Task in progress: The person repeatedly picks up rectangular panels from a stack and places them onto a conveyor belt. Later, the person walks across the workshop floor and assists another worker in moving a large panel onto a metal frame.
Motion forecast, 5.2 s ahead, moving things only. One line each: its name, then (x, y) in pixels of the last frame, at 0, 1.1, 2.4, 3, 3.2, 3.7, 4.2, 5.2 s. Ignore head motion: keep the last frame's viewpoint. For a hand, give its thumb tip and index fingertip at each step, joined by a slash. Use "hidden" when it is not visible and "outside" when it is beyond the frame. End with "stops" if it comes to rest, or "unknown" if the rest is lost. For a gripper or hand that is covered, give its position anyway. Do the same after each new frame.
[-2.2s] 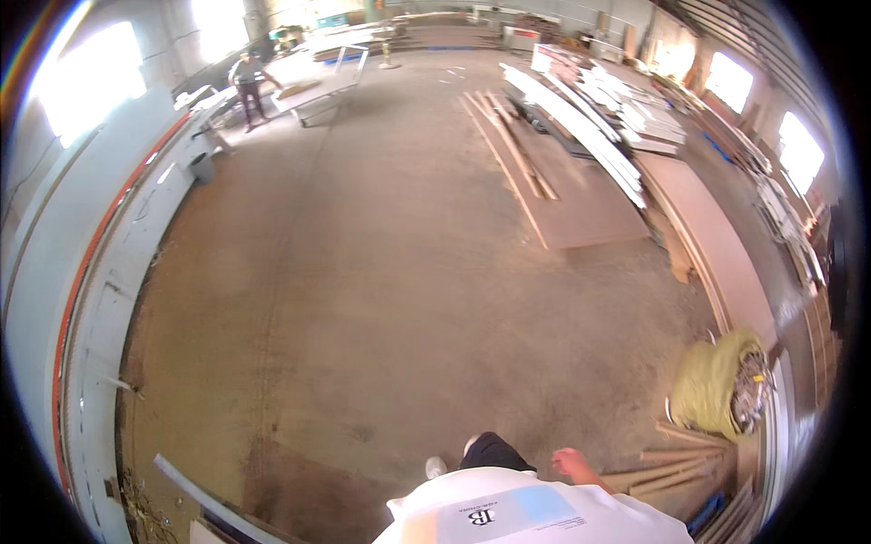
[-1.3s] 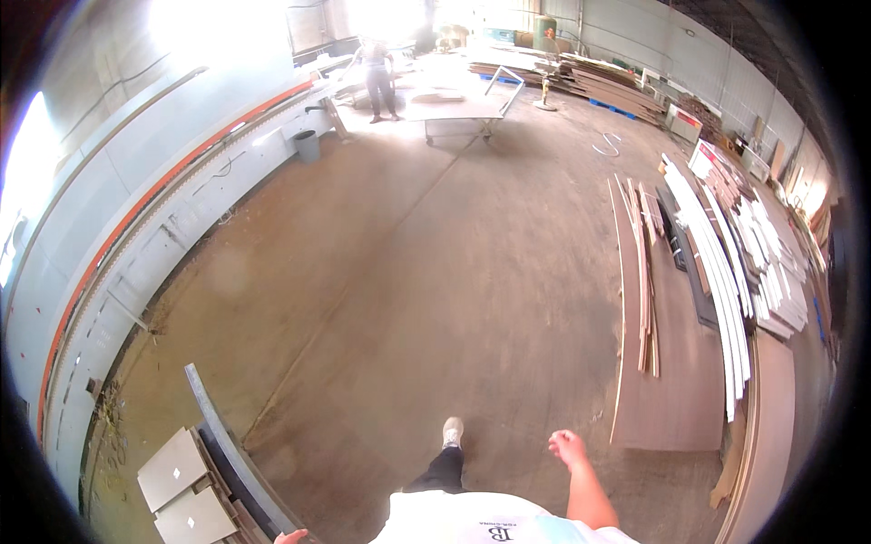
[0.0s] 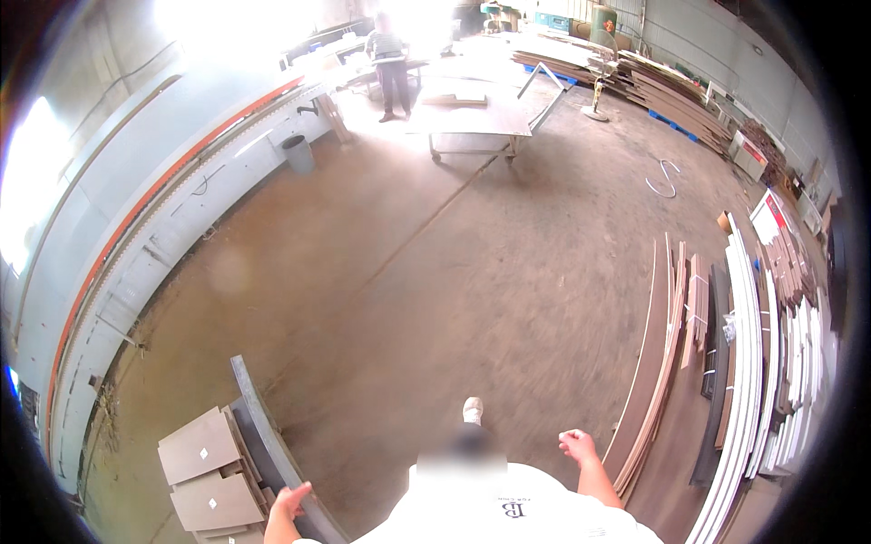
metal cart loaded with brown panels: (234, 476) (328, 412) (483, 300) (508, 229) (513, 220) (520, 197) (537, 196) (567, 207)
left hand: (305, 486)/(297, 489) (450, 322)/(436, 326) (554, 177)/(546, 184) (552, 135)/(544, 140) (555, 131)/(548, 134) (561, 122)/(549, 126) (565, 119)/(557, 122) (558, 97)/(555, 96)
right hand: (558, 437)/(560, 439) (625, 277)/(624, 281) (616, 160)/(615, 163) (622, 149)/(622, 152) (618, 141)/(618, 144) (624, 148)/(624, 151) (611, 123)/(611, 126) (549, 71)/(549, 74)

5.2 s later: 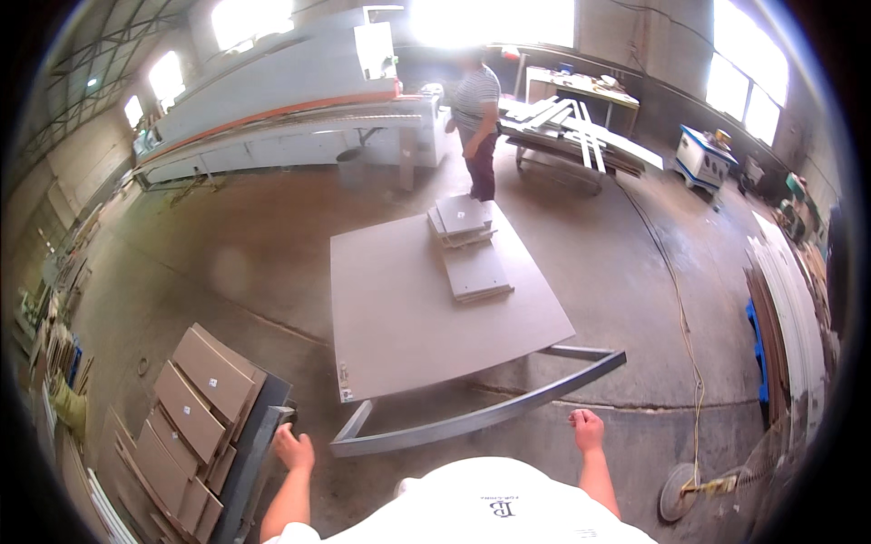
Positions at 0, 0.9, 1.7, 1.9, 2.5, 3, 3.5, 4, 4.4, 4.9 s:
metal cart with wide flat board top: (435, 306) (461, 285) (520, 274) (525, 266) (523, 238) (518, 216) (497, 201) (469, 194) (448, 188) (427, 188)
left hand: (302, 438)/(290, 427) (411, 439)/(406, 451) (515, 447)/(511, 458) (541, 430)/(538, 441) (582, 365)/(582, 376) (579, 332)/(581, 342) (577, 305)/(580, 314) (540, 286)/(541, 298) (509, 256)/(516, 271) (504, 254)/(505, 269)
right hand: (576, 412)/(572, 416) (572, 362)/(580, 368) (623, 320)/(628, 324) (627, 301)/(632, 305) (617, 248)/(621, 251) (599, 227)/(603, 230) (584, 208)/(588, 211) (552, 199)/(556, 203) (528, 190)/(528, 194) (518, 178)/(521, 180)

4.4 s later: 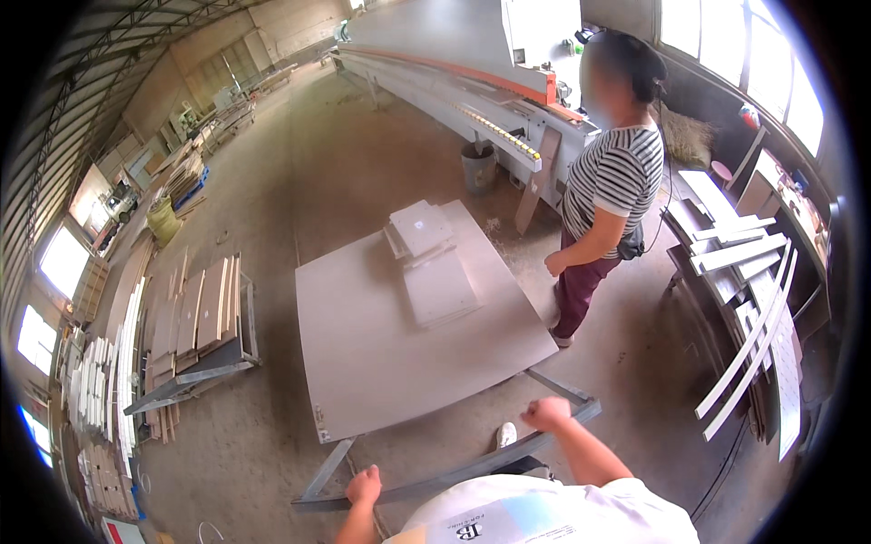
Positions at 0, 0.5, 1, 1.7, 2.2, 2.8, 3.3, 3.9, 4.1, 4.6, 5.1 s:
metal cart with wide flat board top: (415, 326) (407, 300) (400, 292) (417, 286) (421, 284) (410, 287) (402, 289) (409, 290) stops
left hand: (373, 465)/(374, 477) (385, 455)/(377, 463) (379, 449)/(370, 455) (382, 442)/(374, 449) (385, 437)/(377, 444) (380, 450)/(376, 457) (381, 447)/(378, 455) (383, 449)/(377, 452) (382, 448)/(378, 453) (380, 453)/(377, 454) (382, 443)/(378, 450)
right hand: (525, 416)/(533, 413) (556, 374)/(564, 375) (559, 366)/(566, 370) (553, 358)/(561, 364) stops

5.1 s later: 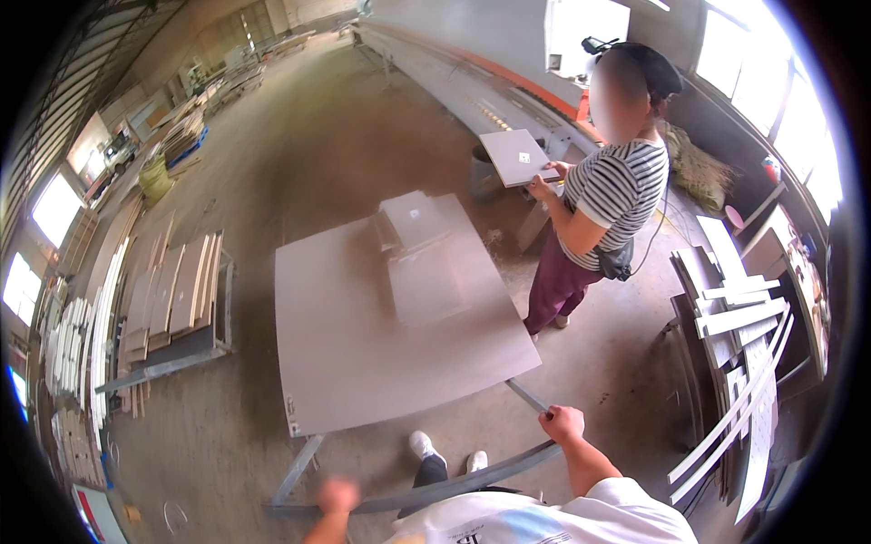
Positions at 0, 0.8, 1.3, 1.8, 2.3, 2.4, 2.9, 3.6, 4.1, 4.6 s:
metal cart with wide flat board top: (397, 320) (383, 321) (384, 318) (366, 326) (394, 319) (397, 320) (397, 323) (392, 321) (392, 327) (373, 322)
right hand: (546, 415)/(550, 417) (548, 414)/(554, 417) (548, 413)/(554, 415) (548, 412)/(557, 415) (546, 415)/(552, 416) (546, 417)/(552, 418) (543, 414)/(550, 418) (567, 328)/(540, 321) (551, 340)/(519, 331) (530, 337)/(498, 327)

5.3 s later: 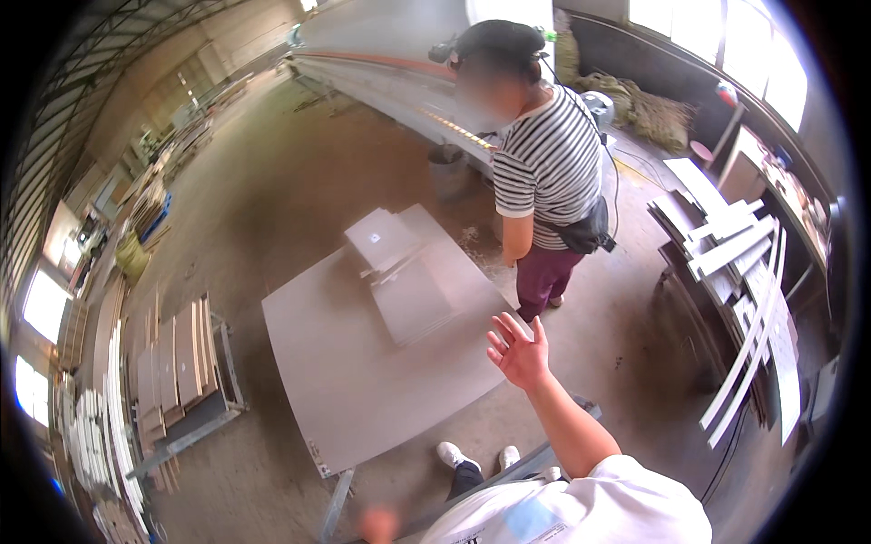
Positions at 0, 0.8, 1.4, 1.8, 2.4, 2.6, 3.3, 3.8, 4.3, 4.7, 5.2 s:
metal cart with wide flat board top: (388, 347) (389, 343) (389, 342) (387, 331) (388, 327) (387, 324) (387, 325) (386, 326) (384, 322) (371, 325) (355, 327)
left hand: (387, 508)/(382, 513) (390, 508)/(383, 510) (392, 494)/(384, 496) (387, 484)/(381, 488) (390, 471)/(387, 475) (391, 466)/(387, 471) (392, 463)/(389, 468) (379, 474)/(373, 480) (350, 478)/(350, 487) (357, 480)/(356, 486) (365, 481)/(365, 485)
right hand: (537, 318)/(504, 314) (564, 329)/(533, 322) (575, 327)/(544, 320) (510, 411)/(519, 407) (509, 395)/(520, 393) (509, 390)/(520, 389) (506, 385)/(518, 385) (507, 380)/(519, 381) (510, 381)/(521, 381) (515, 379)/(525, 377) (488, 397)/(501, 395)

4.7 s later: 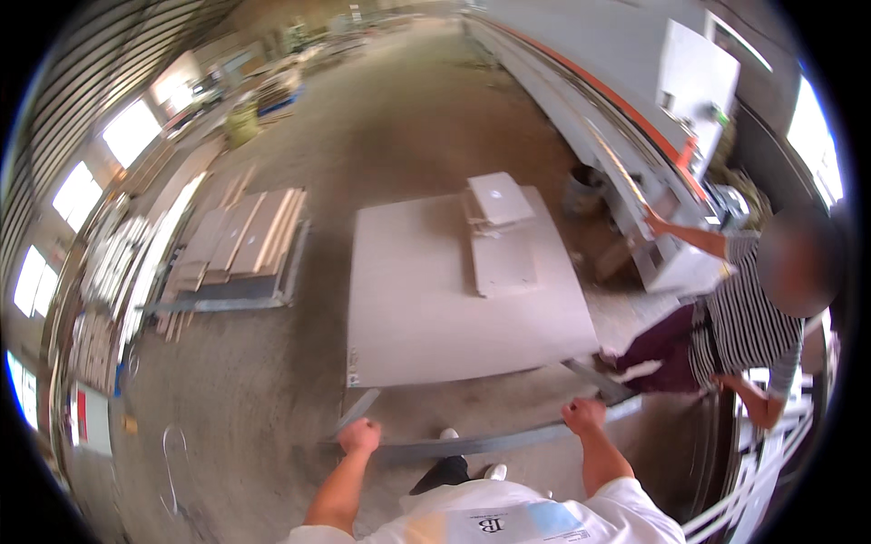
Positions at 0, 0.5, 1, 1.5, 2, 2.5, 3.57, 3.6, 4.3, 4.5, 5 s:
metal cart with wide flat board top: (463, 292) (446, 287) (457, 272) (471, 272) (472, 268) (470, 271) (470, 271) (470, 271) (470, 271) (466, 269) (458, 266)
left hand: (374, 425)/(368, 429) (382, 429)/(378, 432) (385, 404)/(381, 407) (386, 390)/(381, 388) (384, 378)/(386, 384) (282, 325)/(288, 330) (347, 327)/(346, 327) (348, 328)/(347, 329) (348, 340)/(349, 338) (381, 381)/(377, 377) (389, 382)/(385, 381)
right hand: (566, 408)/(573, 412) (535, 412)/(545, 415) (536, 388)/(544, 392) (531, 372)/(540, 377) (539, 355)/(540, 360) (642, 402)/(636, 392) (638, 448)/(626, 439) (638, 446)/(626, 438) (613, 384)/(605, 379) (547, 374)/(564, 364) (501, 392)/(518, 370)

